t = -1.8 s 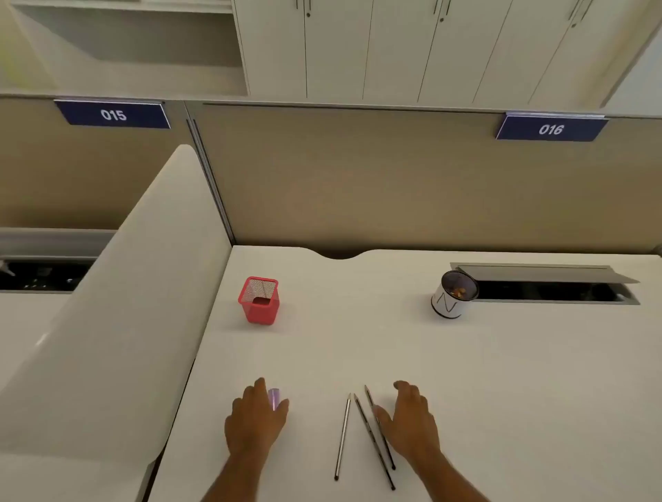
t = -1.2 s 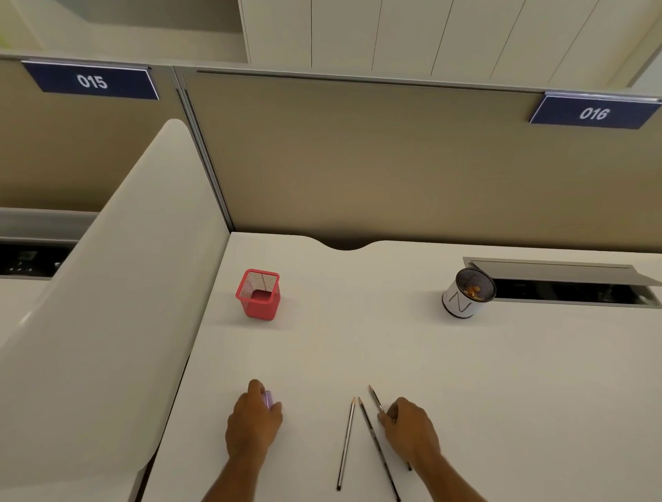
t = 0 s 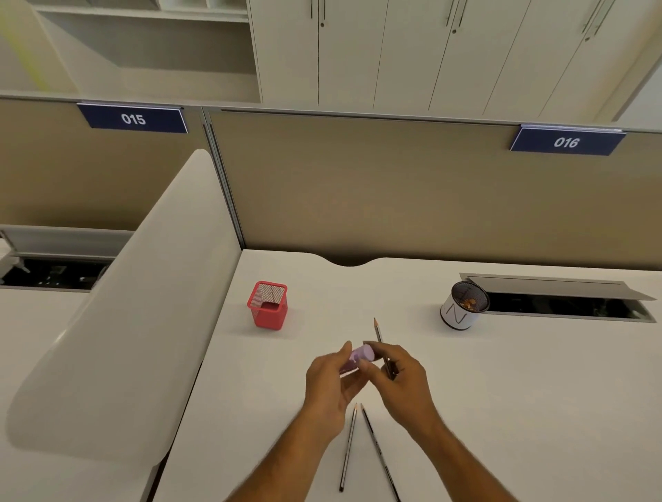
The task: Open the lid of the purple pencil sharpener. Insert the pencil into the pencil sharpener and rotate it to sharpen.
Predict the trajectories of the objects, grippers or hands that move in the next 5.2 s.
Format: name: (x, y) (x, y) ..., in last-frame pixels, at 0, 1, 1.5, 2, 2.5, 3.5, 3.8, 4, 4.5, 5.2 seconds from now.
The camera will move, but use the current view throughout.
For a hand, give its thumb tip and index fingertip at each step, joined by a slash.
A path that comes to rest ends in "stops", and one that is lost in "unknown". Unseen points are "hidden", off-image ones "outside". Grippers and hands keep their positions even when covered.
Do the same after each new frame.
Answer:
purple pencil sharpener: (356, 358) (357, 341) (345, 332) (351, 332) (349, 311) (339, 296) (340, 293) (345, 297) stops
purple sharpener cap with flip lid: (365, 353) (368, 337) (355, 328) (361, 329) (361, 313) (349, 298) (350, 295) (354, 299) (358, 304) (359, 302)
dark striped pencil: (385, 354) (405, 355) (410, 334) (409, 330) (411, 316) (398, 309) (401, 298) (400, 302) (406, 312) (406, 314)
left hand: (350, 347)/(359, 351) (363, 348)/(368, 333) (351, 335)/(354, 321) (360, 336)/(363, 316) (364, 313)/(367, 305) (349, 305)/(355, 286) (354, 293)/(357, 291) (357, 296)/(359, 298) (367, 306)/(365, 299) (368, 310)/(366, 293)
right hand: (360, 360)/(359, 347) (394, 340)/(380, 333) (404, 340)/(401, 326) (403, 338)/(403, 321) (418, 315)/(419, 307) (389, 297)/(397, 323) (396, 301)/(395, 295) (404, 301)/(412, 300) (395, 314)/(401, 312) (388, 314)/(397, 321)

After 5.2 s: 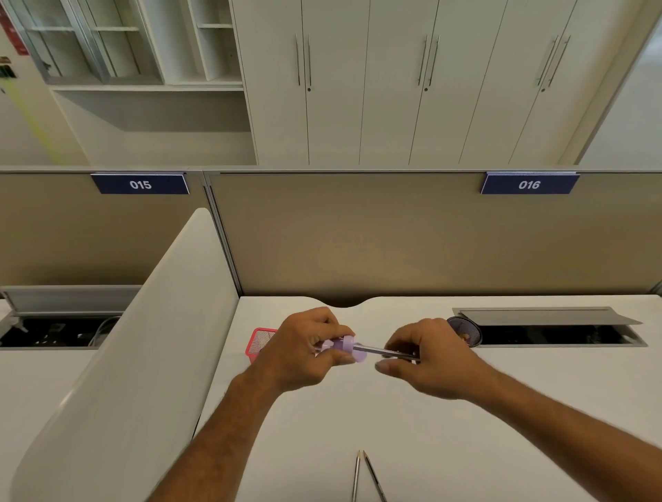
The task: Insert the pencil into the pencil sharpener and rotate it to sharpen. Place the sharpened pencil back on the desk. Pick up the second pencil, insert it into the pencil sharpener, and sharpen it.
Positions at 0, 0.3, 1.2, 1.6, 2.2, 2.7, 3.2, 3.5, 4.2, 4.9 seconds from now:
purple pencil sharpener: (339, 344) (339, 351) (335, 329) (335, 333) (337, 392) (337, 410) (336, 412) (334, 408) (343, 354) (347, 354)
purple sharpener cap with flip lid: (350, 345) (348, 352) (345, 326) (345, 331) (343, 390) (344, 408) (343, 409) (342, 407) (350, 353) (355, 354)
dark striped pencil: (394, 354) (389, 352) (403, 350) (408, 359) (408, 451) (406, 466) stops
dark striped pencil: (379, 487) (379, 487) (379, 487) (379, 487) (379, 487) (379, 487) (383, 482) (381, 461) (396, 367) (402, 361)
left hand: (358, 352)/(356, 335) (355, 349)/(355, 351) (348, 335)/(345, 311) (349, 341)/(341, 317) (344, 405)/(338, 389) (347, 421)/(339, 406) (346, 423)/(337, 408) (345, 419)/(338, 405) (349, 361)/(349, 341) (355, 361)/(355, 338)
right hand: (378, 355)/(388, 361) (387, 349)/(398, 346) (397, 342)/(397, 363) (395, 364)/(404, 359) (399, 444)/(403, 445) (395, 461)/(409, 463) (381, 498)/(393, 493) (381, 474)/(388, 477) (408, 382)/(406, 374) (412, 367)/(412, 359)

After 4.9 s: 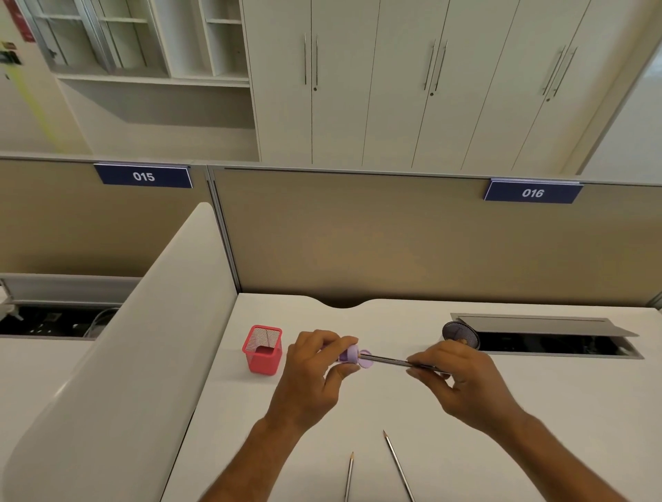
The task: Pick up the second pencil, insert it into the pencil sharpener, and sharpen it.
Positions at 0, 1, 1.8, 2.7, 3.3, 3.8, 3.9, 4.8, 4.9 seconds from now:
purple pencil sharpener: (346, 355) (344, 365) (347, 361) (345, 360) (351, 355) (351, 355) (353, 353) (343, 329) (343, 329)
purple sharpener cap with flip lid: (355, 355) (353, 366) (355, 361) (355, 361) (359, 357) (361, 356) (361, 354) (352, 328) (352, 328)
left hand: (354, 362)/(355, 339) (360, 370)/(360, 358) (366, 369)/(364, 352) (361, 362)/(362, 355) (370, 363)/(367, 344) (370, 363)/(369, 347) (368, 358)/(367, 337) (359, 336)/(347, 313) (359, 336)/(346, 314)
right hand: (411, 370)/(411, 362) (403, 369)/(404, 366) (400, 374)/(405, 368) (405, 359)/(414, 355) (400, 366)/(415, 364) (403, 357)/(424, 368) (400, 356)/(425, 368) (401, 370)/(406, 372) (399, 375)/(408, 374)

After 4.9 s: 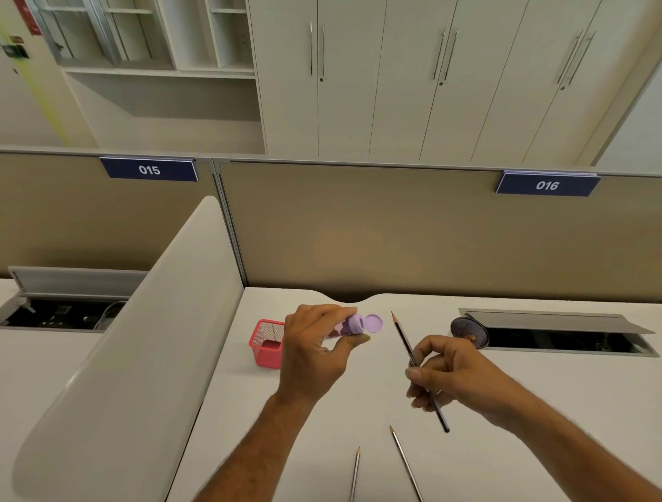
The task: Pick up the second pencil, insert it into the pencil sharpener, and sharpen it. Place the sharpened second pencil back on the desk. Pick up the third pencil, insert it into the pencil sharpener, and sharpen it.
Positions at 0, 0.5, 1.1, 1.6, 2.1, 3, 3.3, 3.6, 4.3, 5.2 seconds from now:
purple pencil sharpener: (351, 325) (339, 363) (332, 392) (333, 393) (335, 388) (358, 350) (355, 354) (355, 350) (364, 343) (361, 345)
purple sharpener cap with flip lid: (360, 324) (349, 361) (340, 391) (342, 393) (343, 388) (365, 351) (363, 355) (365, 351) (372, 344) (369, 346)
dark striped pencil: (420, 372) (397, 439) (390, 467) stops
dark striped pencil: (354, 484) (354, 484) (354, 484) (348, 478) (367, 433) (410, 355) (406, 356) (407, 352) (412, 342) (409, 343)
left hand: (367, 333)/(353, 310) (353, 370)/(346, 357) (345, 401)/(337, 385) (346, 402)/(338, 386) (347, 397)/(342, 381) (370, 357)/(372, 339) (369, 362)/(369, 342) (366, 355)/(372, 340) (374, 348)/(380, 335) (371, 349)/(377, 337)
right hand: (408, 372)/(417, 371) (390, 442)/(397, 443) (386, 480)/(398, 469) (343, 492)/(364, 495) (373, 450)/(372, 453) (411, 365)/(402, 350) (410, 360)/(409, 350) (410, 354)/(414, 354) (418, 345)/(419, 340) (410, 348)/(422, 351)

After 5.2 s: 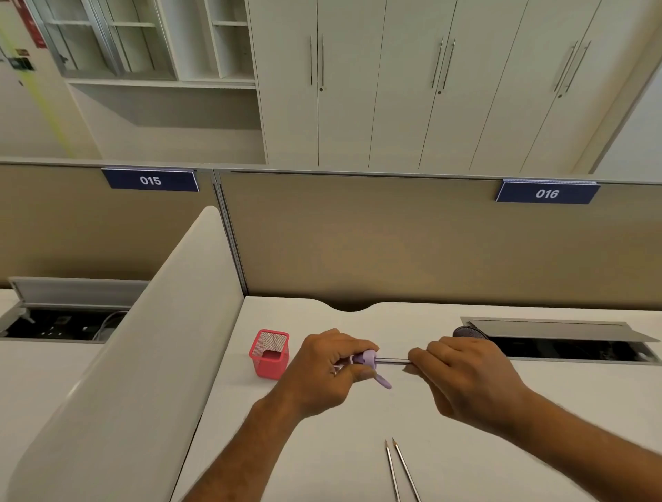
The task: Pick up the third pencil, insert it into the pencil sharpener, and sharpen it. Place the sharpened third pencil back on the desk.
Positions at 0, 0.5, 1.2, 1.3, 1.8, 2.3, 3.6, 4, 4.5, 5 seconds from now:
purple pencil sharpener: (362, 358) (364, 356) (367, 353) (365, 353) (368, 354) (366, 349) (344, 392) (340, 401) (343, 401) (355, 401)
purple sharpener cap with flip lid: (370, 359) (372, 357) (375, 354) (373, 354) (375, 355) (374, 349) (352, 391) (349, 400) (352, 401) (365, 398)
dark striped pencil: (411, 361) (415, 361) (415, 362) (415, 358) (414, 361) (418, 371) (378, 476) (380, 500) (377, 490) (377, 490)
left hand: (372, 363)/(379, 349) (376, 362)/(379, 349) (375, 356)/(382, 336) (375, 355)/(380, 335) (376, 355)/(384, 338) (370, 351)/(376, 330) (357, 405)/(351, 382) (354, 413)/(347, 390) (356, 413)/(352, 389) (369, 408)/(364, 383)
right hand: (412, 361)/(424, 363) (408, 362)/(412, 364) (403, 362)/(411, 375) (406, 362)/(411, 359) (404, 356)/(421, 375) (407, 354)/(406, 389) (375, 469)/(378, 470) (384, 490)/(381, 487) (374, 417)/(369, 425) (370, 394)/(366, 385)

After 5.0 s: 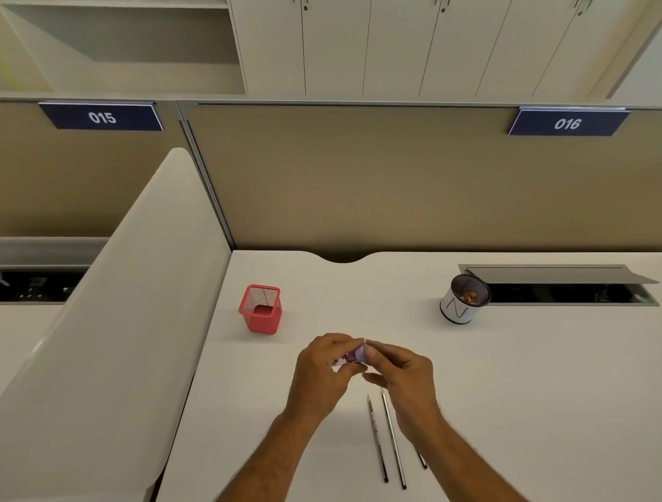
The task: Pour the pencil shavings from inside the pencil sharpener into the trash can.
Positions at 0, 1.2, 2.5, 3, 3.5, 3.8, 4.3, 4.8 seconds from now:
purple pencil sharpener: (351, 356) (430, 306) (478, 277) (478, 278) (470, 277) (474, 276) (470, 273) (457, 262)
purple sharpener cap with flip lid: (361, 353) (441, 302) (485, 276) (485, 277) (489, 278) (485, 282) (485, 286) (497, 278)
left hand: (365, 363)/(360, 338) (445, 305)/(442, 290) (481, 278)/(481, 270) (479, 280)/(479, 270) (461, 281)/(468, 264) (473, 280)/(480, 252) (472, 276)/(476, 259) (455, 260)/(462, 255)
right hand: (367, 349)/(363, 340) (447, 301)/(438, 292) (485, 271)/(477, 273) (485, 271)/(480, 273) (487, 275)/(489, 272) (482, 279)/(500, 258) (484, 281)/(485, 277) (504, 271)/(484, 281)

